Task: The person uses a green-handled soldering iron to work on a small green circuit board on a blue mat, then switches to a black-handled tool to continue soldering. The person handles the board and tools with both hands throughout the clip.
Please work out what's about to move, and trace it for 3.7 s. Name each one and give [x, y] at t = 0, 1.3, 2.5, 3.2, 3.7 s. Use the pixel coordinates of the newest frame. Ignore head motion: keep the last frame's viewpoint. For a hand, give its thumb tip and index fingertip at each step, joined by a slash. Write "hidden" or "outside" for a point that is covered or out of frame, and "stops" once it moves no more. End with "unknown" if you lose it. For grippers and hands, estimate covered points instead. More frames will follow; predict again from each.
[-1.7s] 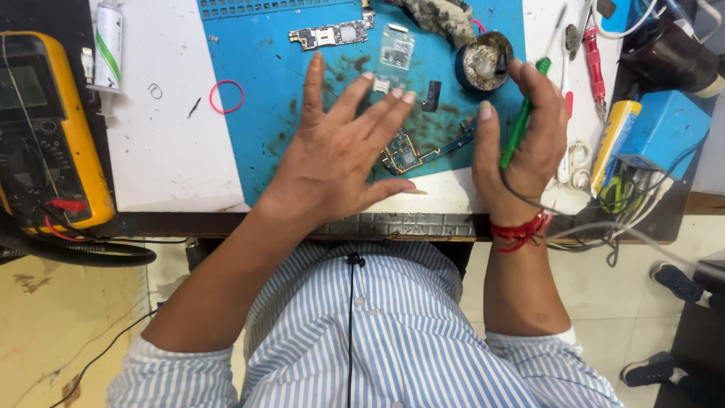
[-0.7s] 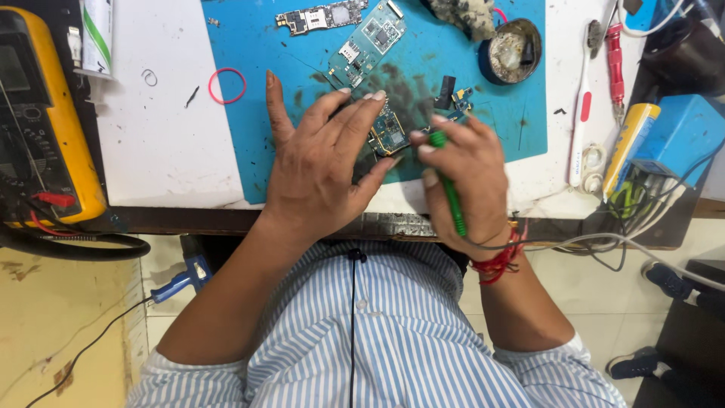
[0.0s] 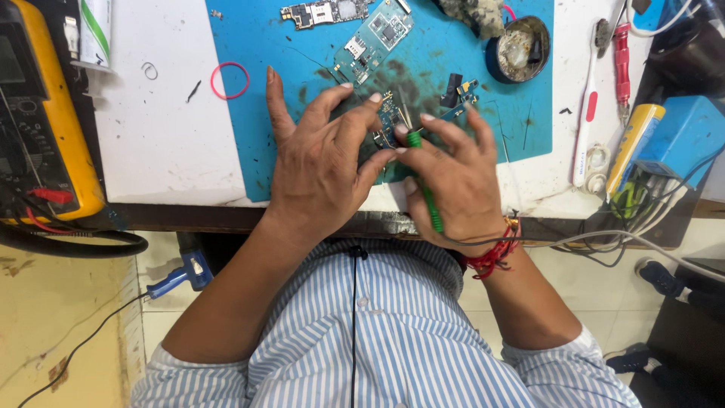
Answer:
green-handled soldering iron: [424, 176] [463, 198] hidden hidden hidden
small L-shaped circuit board with gold trim: [389, 120] [388, 120] [407, 120] [393, 134] [393, 134]
left hand: [392, 156]/[374, 102] [386, 162]/[376, 131] [390, 160]/[383, 129] [369, 161]/[362, 124] unknown
right hand: [417, 183]/[402, 156] [433, 173]/[444, 169] outside [655, 91]/[659, 80] [442, 160]/[461, 136]

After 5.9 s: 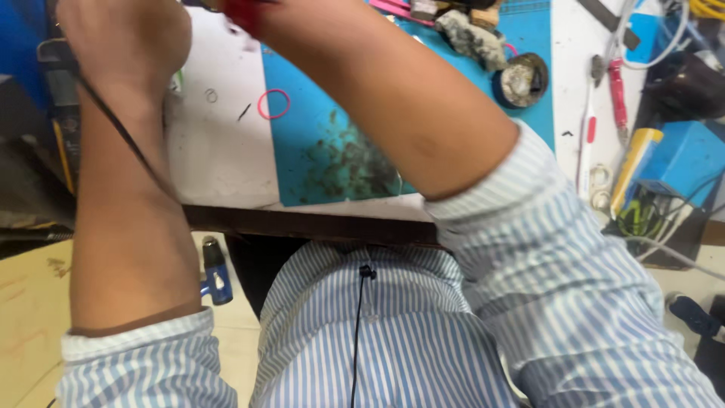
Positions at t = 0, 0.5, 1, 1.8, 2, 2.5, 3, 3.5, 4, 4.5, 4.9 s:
black-handled soldering iron: hidden [511, 213] [474, 252] [465, 253] [469, 252] [468, 251] [463, 251] stops

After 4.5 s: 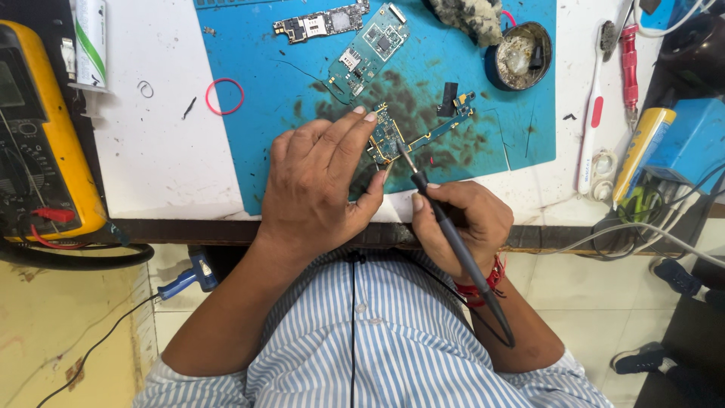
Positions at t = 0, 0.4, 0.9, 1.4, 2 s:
black-handled soldering iron: [447, 229] [445, 232] [447, 231] [450, 233] [468, 232]
left hand: [379, 175]/[366, 116] [379, 174]/[366, 114] [379, 174]/[366, 114] [378, 174]/[366, 113] [384, 164]/[378, 88]
right hand: [419, 196]/[433, 187] [418, 198]/[432, 188] [421, 197]/[434, 189] [422, 196]/[434, 190] [443, 200]/[459, 183]

